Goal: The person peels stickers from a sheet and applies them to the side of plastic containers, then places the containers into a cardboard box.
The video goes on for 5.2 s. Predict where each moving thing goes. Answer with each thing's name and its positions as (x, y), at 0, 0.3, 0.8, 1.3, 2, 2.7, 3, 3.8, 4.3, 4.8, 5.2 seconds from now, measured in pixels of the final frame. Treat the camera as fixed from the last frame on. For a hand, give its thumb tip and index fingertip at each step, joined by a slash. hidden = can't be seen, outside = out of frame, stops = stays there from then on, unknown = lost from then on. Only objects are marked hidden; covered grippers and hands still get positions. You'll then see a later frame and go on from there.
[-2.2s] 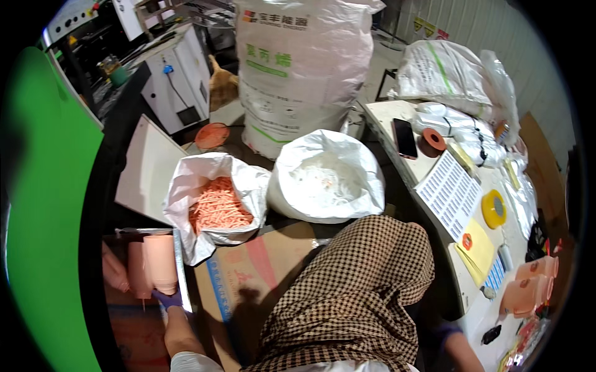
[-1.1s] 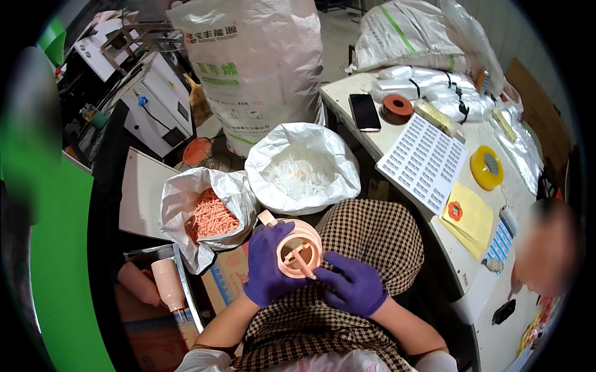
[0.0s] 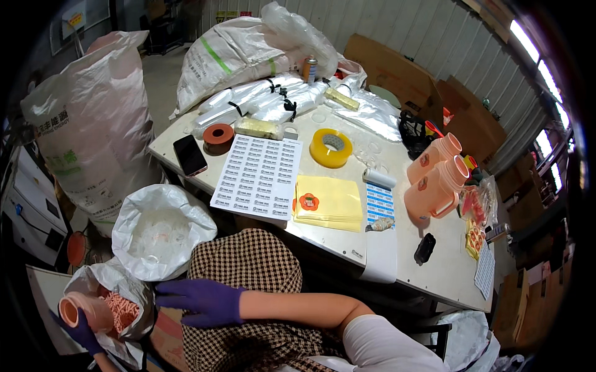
pink plastic thermos shell: (87, 312) (106, 323) (171, 308) (171, 301) (169, 301) (174, 311) (151, 285) (223, 284) (229, 282) (236, 282) (237, 283)
tape-wrapped small knife: (380, 225) (380, 225) (380, 225) (380, 225) (380, 225) (380, 225) (380, 225) (423, 221) (416, 227) stops
small black object: (425, 248) (425, 248) (425, 248) (425, 248) (425, 248) (425, 248) (428, 239) (457, 253) stops
small blue label: hidden hidden hidden hidden hidden hidden hidden hidden hidden (283, 245) (230, 250)
left hand: (74, 307)/(53, 308) (109, 330)/(92, 319) (191, 331)/(156, 299) (189, 327)/(144, 294) (194, 322)/(164, 299) (194, 322)/(171, 299) (180, 330)/(166, 320) (225, 329)/(247, 331) (250, 339)/(259, 329) (251, 337)/(270, 329) (254, 341)/(272, 332)
right hand: (188, 322)/(160, 299) (342, 166)/(341, 163) (382, 155)/(386, 156) (164, 318)/(165, 318) (168, 317)/(166, 312) (288, 292)/(276, 279) (417, 244)/(419, 238) (387, 225)/(391, 210) (376, 225)/(379, 218) (294, 238)/(295, 235) (229, 247)/(234, 244)

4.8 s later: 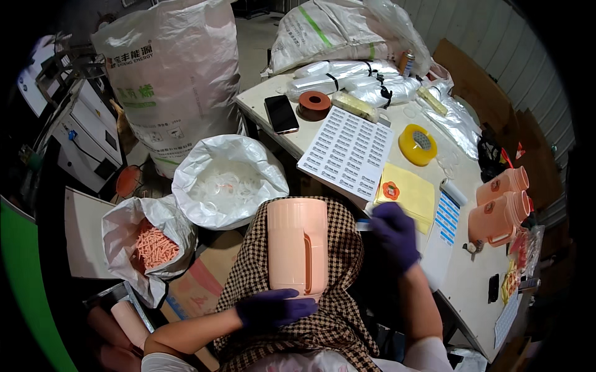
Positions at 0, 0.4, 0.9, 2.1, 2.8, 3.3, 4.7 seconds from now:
pink plastic thermos shell: (298, 249) (300, 251) (287, 246) (293, 273) (288, 276) (286, 272) (301, 271)
tape-wrapped small knife: (473, 247) (473, 247) (473, 247) (473, 247) (473, 247) (473, 247) (390, 181)
orange flower sticker: (391, 191) (391, 191) hidden (382, 239) (305, 287) (290, 278) hidden
small blue label: (363, 225) (307, 215) (291, 194) hidden hidden hidden hidden
left hand: (293, 308)/(315, 305) (294, 312)/(316, 309) (268, 284)/(277, 269) (261, 206)/(296, 206) (258, 205)/(299, 206) (254, 206)/(281, 207) (352, 201)/(363, 182)
right hand: (376, 221)/(378, 218) (308, 212)/(313, 210) (366, 188)/(371, 175) (382, 237)/(379, 213) (314, 284)/(315, 237) (338, 267)/(360, 228) (390, 187)/(391, 175)

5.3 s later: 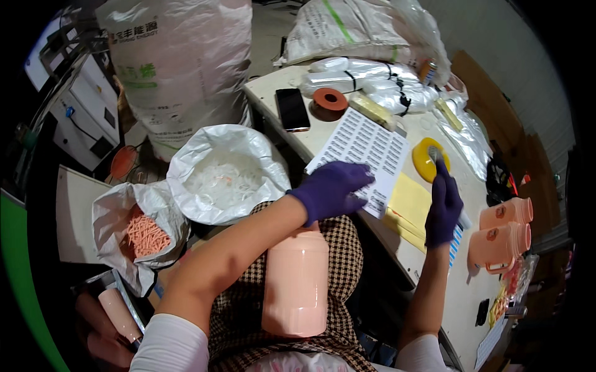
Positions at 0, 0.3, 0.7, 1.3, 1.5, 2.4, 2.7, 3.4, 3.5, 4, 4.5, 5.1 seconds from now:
pink plastic thermos shell: (296, 281) (299, 286) (297, 294) (298, 293) (315, 296) (492, 268) (494, 224) (500, 219) stops
tape-wrapped small knife: (436, 156) (331, 288) (328, 295) (370, 277) (420, 263) (418, 273) stops
yellow sticker backing sheet: (409, 206) (409, 206) (409, 206) (409, 206) (409, 206) (409, 206) (409, 206) (413, 205) (414, 195) (360, 297) hidden hidden
orange flower sticker: hidden hidden hidden hidden hidden (477, 261) (480, 220) (490, 209) (490, 209) (490, 209) hidden hidden
clear label with black text: hidden (309, 280) (304, 287) (306, 289) (312, 299) hidden hidden hidden hidden hidden hidden hidden
pink plastic sprue: hidden hidden hidden hidden hidden hidden hidden hidden hidden hidden (141, 342) (202, 319)
left hand: (358, 202)/(364, 179) (304, 239)/(309, 211) (307, 261)/(316, 221) (296, 289)/(311, 227) (303, 290)/(311, 236) (318, 279)/(324, 272) (312, 276)/(316, 271) (315, 276)/(320, 270) (316, 277)/(322, 270) (310, 266)/(315, 259) (162, 293)/(163, 288) (111, 318)/(117, 322)
right hand: (429, 184)/(427, 168) (327, 296)/(319, 282) (321, 303)/(312, 291) (369, 291)/(365, 268) (418, 258)/(431, 239) (483, 282)/(485, 289) (491, 241)/(492, 250) (404, 208)/(421, 192) (412, 205)/(417, 197) (361, 292)/(357, 298) (380, 260)/(382, 256) (391, 271)/(386, 261)

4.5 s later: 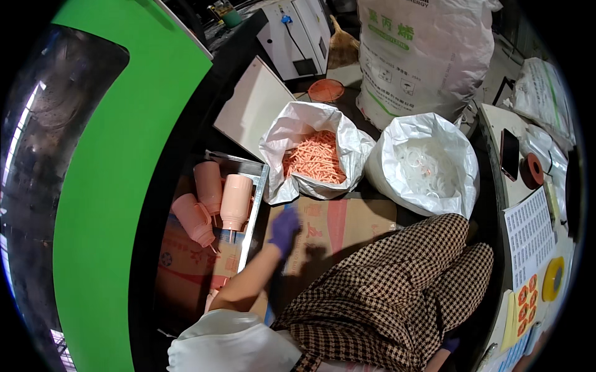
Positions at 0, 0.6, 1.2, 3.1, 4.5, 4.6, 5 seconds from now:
pink plastic thermos shell: (236, 201) (224, 189) (409, 244) (442, 233) (426, 227) (437, 233) (441, 268)
pink plastic sprue: (232, 236) (311, 260) (386, 275) hidden hidden hidden hidden
left hand: (293, 214)/(296, 210) (217, 198)/(217, 205) (391, 290)/(407, 253) (395, 247)/(408, 213) (425, 275)/(446, 250) (425, 276)/(444, 257) (383, 307)/(389, 314)
right hand: (460, 325)/(463, 323) (479, 335)/(481, 325) (382, 289)/(381, 266) (497, 296)/(503, 278) (411, 280)/(409, 267) (409, 288)/(406, 275) (500, 360)/(511, 358)

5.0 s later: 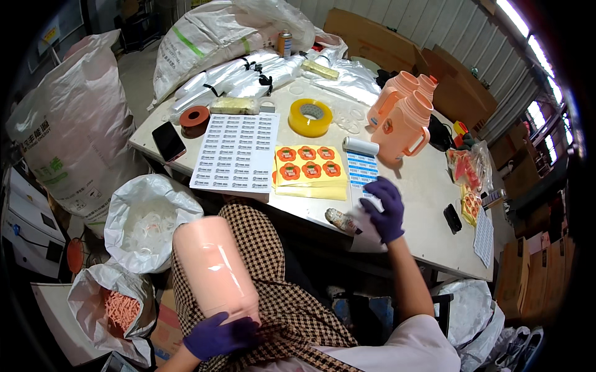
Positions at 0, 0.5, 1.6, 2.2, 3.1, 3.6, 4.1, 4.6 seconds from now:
pink plastic thermos shell: (216, 272) (219, 266) (227, 266) (228, 282) stops
tape-wrapped small knife: (342, 221) (342, 221) (342, 221) (333, 224) (336, 219) (318, 143) (349, 147) (348, 179)
left hand: (236, 331)/(246, 327) (233, 309)/(257, 310) (233, 331)/(244, 322) (183, 240)/(188, 226) (315, 195)/(316, 168) (319, 196)/(322, 178) (320, 200)/(326, 181) (319, 200)/(324, 189)
right hand: (361, 206)/(363, 193) (375, 192)/(378, 189) (206, 219)/(220, 224) (337, 221)/(342, 212) (333, 230)/(333, 212) (321, 145)/(317, 139) (348, 170)/(344, 152) (346, 187)/(348, 172)

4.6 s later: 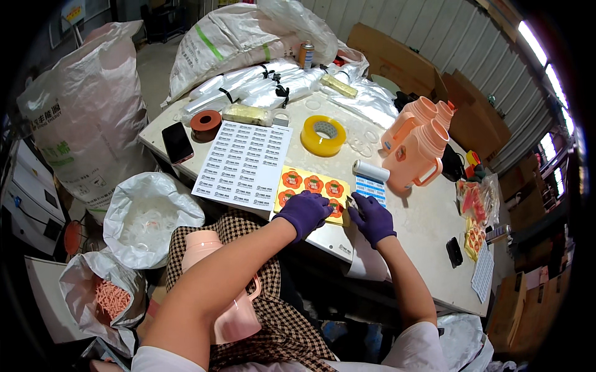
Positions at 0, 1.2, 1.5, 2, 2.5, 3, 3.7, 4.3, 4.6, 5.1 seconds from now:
pink plastic thermos shell: (220, 290) (220, 290) (221, 288) (220, 290) (213, 288) (198, 306) (217, 292) (214, 288) (214, 288) (217, 300)
tape-wrapped small knife: (353, 204) (241, 299) (222, 301) (229, 306) (299, 313) (277, 349) (293, 234) (277, 168) (303, 137) (229, 300)
orange flower sticker: (335, 208) (227, 291) (214, 290) (213, 294) (210, 291) (183, 323) hidden hidden hidden hidden
left hand: (321, 221)/(328, 211) (195, 216)/(199, 204) (181, 241)/(180, 222) (217, 281)/(193, 240) (190, 239)/(179, 212) (146, 260)/(163, 244) (210, 229)/(202, 234) (244, 209)/(258, 201) (206, 203)/(214, 190) (205, 261)/(201, 231)
right hand: (350, 211)/(354, 195) (252, 311)/(239, 300) (239, 313)/(223, 299) (242, 315)/(225, 302) (293, 314)/(289, 294) (270, 351)/(256, 335) (297, 239)/(295, 221) (281, 174)/(279, 165) (306, 161)/(302, 147) (248, 305)/(223, 296)

